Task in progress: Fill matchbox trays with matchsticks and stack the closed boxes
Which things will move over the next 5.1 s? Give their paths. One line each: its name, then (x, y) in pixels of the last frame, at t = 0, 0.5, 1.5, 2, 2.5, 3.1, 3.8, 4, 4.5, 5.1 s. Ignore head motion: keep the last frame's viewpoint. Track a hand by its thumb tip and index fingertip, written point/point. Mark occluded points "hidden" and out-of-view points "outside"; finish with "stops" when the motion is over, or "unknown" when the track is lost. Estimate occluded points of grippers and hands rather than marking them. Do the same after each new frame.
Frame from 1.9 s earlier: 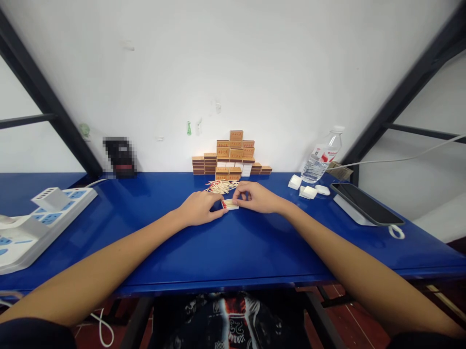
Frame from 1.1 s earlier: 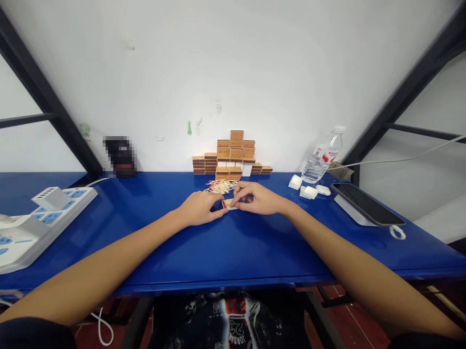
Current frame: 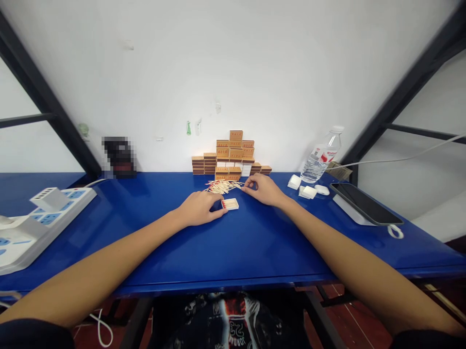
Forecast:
white matchbox tray: (230, 205) (230, 204) (230, 204) (230, 204) (229, 205) (229, 204) (230, 205) (230, 204) (227, 196) (224, 188)
red-tipped matchsticks: (239, 187) (242, 188) (241, 187) (237, 188) (229, 201) hidden hidden hidden hidden hidden
left hand: (227, 210)/(221, 206) (227, 210)/(222, 206) (226, 210)/(221, 206) (226, 210)/(221, 206) (226, 210)/(220, 206) (226, 210)/(220, 207) (226, 209)/(220, 206) (226, 210)/(219, 207) (224, 202)/(216, 201) (221, 196)/(214, 196)
right hand: (242, 188)/(246, 189) (247, 187)/(248, 189) (248, 188)/(244, 190) (242, 189)/(242, 190) (233, 200)/(235, 203) (234, 201)/(235, 202) (233, 197)/(235, 199) (253, 167)/(256, 172) (255, 165)/(262, 167) (257, 171)/(261, 176)

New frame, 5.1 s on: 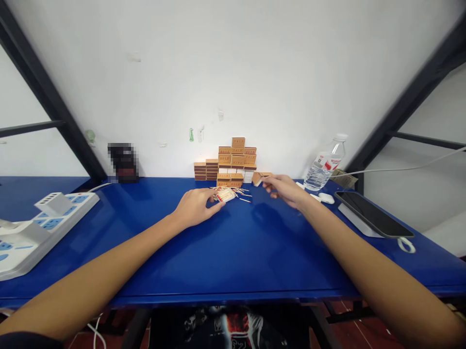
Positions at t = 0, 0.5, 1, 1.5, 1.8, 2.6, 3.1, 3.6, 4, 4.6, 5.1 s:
brown matchbox sleeve: (257, 178) (254, 182) (250, 182) (240, 186) (239, 185) (240, 186) (238, 184) (238, 182) (232, 185) (227, 201) (202, 172)
left hand: (223, 203)/(217, 202) (224, 205)/(215, 207) (225, 205)/(218, 204) (225, 204)/(222, 199) (225, 202)/(221, 197) (224, 201)/(223, 190) (225, 200)/(222, 190) (223, 195)/(220, 186) (223, 196)/(221, 185) (232, 215)/(231, 190) (208, 179)/(203, 169)
right hand: (260, 178)/(264, 183) (251, 188)/(258, 183) (245, 190)/(251, 180) (240, 188)/(245, 186) (241, 186)/(245, 186) (241, 187)/(238, 180) (237, 191)/(233, 175) (240, 184)/(233, 176) (237, 187)/(230, 178) (228, 201)/(220, 187) (241, 193)/(239, 193)

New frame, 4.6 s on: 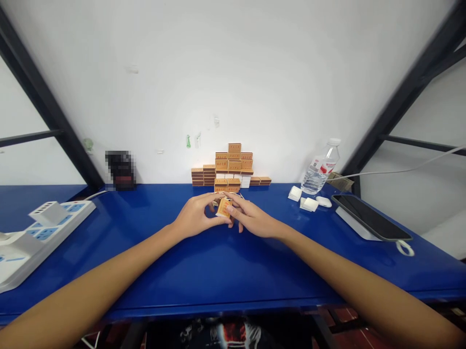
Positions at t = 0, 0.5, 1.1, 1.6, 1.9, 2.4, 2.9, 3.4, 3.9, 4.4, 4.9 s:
brown matchbox sleeve: (224, 207) (200, 179) (194, 167) stops
white matchbox tray: (295, 193) (295, 193) (295, 193) (295, 193) (295, 193) (294, 192) (294, 192) (258, 196) (228, 221) (227, 221) (224, 217)
red-tipped matchstick: hidden hidden hidden hidden hidden hidden hidden hidden (239, 196) (233, 193) (224, 215)
left hand: (230, 222)/(228, 197) (205, 185)/(200, 175) (200, 169)/(187, 170) (199, 168)/(187, 172) (198, 169)/(189, 172) (196, 188)/(193, 192) (203, 205)/(200, 208) (211, 214)/(209, 211) (226, 230)/(227, 214) (223, 228)/(223, 220) (223, 224)/(221, 217)
right hand: (225, 208)/(218, 193) (238, 199)/(237, 199) (240, 201)/(240, 205) (241, 201)/(241, 205) (242, 201)/(241, 205) (272, 184)/(271, 187) (288, 194)/(293, 186) (251, 196)/(256, 191) (240, 205)/(244, 203) (238, 198)/(233, 197) (224, 210)/(228, 212)

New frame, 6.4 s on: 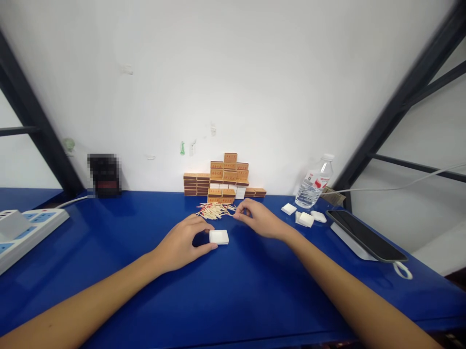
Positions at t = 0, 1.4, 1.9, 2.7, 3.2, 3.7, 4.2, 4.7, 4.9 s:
red-tipped matchstick: (232, 214) (240, 206) (218, 234) hidden hidden hidden hidden hidden hidden
red-tipped matchsticks: hidden hidden hidden (229, 207) (233, 208) (216, 233) (216, 235) hidden hidden
right hand: (234, 215)/(237, 217) (243, 207)/(245, 210) (225, 233)/(228, 237) (230, 208)/(233, 209) (239, 207)/(239, 211) (221, 231)/(222, 235) (221, 235)/(222, 238) stops

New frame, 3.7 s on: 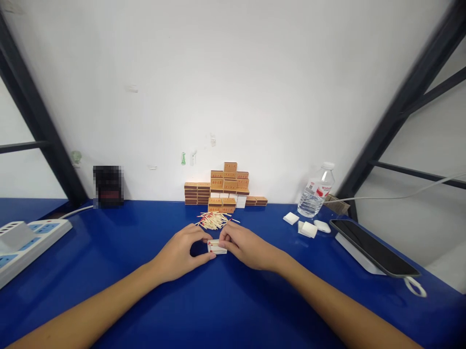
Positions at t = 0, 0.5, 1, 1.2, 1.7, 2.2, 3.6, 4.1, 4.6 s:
red-tipped matchsticks: hidden hidden hidden hidden (234, 218) (226, 228) (238, 227) (236, 232) (237, 233)
right hand: (221, 242)/(222, 246) (221, 246)/(222, 249) (223, 246)/(224, 249) (222, 249)/(222, 252) (238, 218)/(240, 217) (230, 228)/(232, 232) (236, 227)/(245, 232) (239, 229)/(242, 232) (236, 229)/(238, 229)

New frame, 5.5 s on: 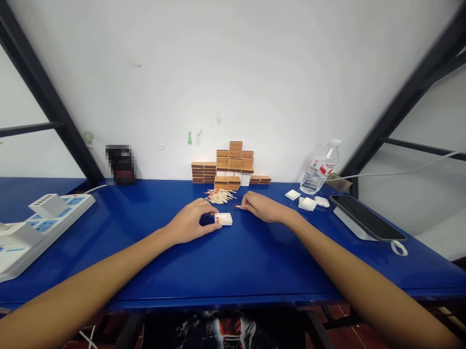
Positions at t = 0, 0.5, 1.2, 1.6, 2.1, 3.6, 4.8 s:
red-tipped matchsticks: (239, 207) (224, 220) hidden hidden hidden hidden hidden
red-tipped matchsticks: hidden hidden hidden (221, 194) (229, 197) (221, 217) hidden
right hand: (241, 205)/(245, 209) (227, 217)/(228, 220) (220, 192)/(223, 196) (224, 197)/(226, 198) (232, 200)/(236, 205) (226, 219)/(226, 222) (228, 204)/(233, 208)

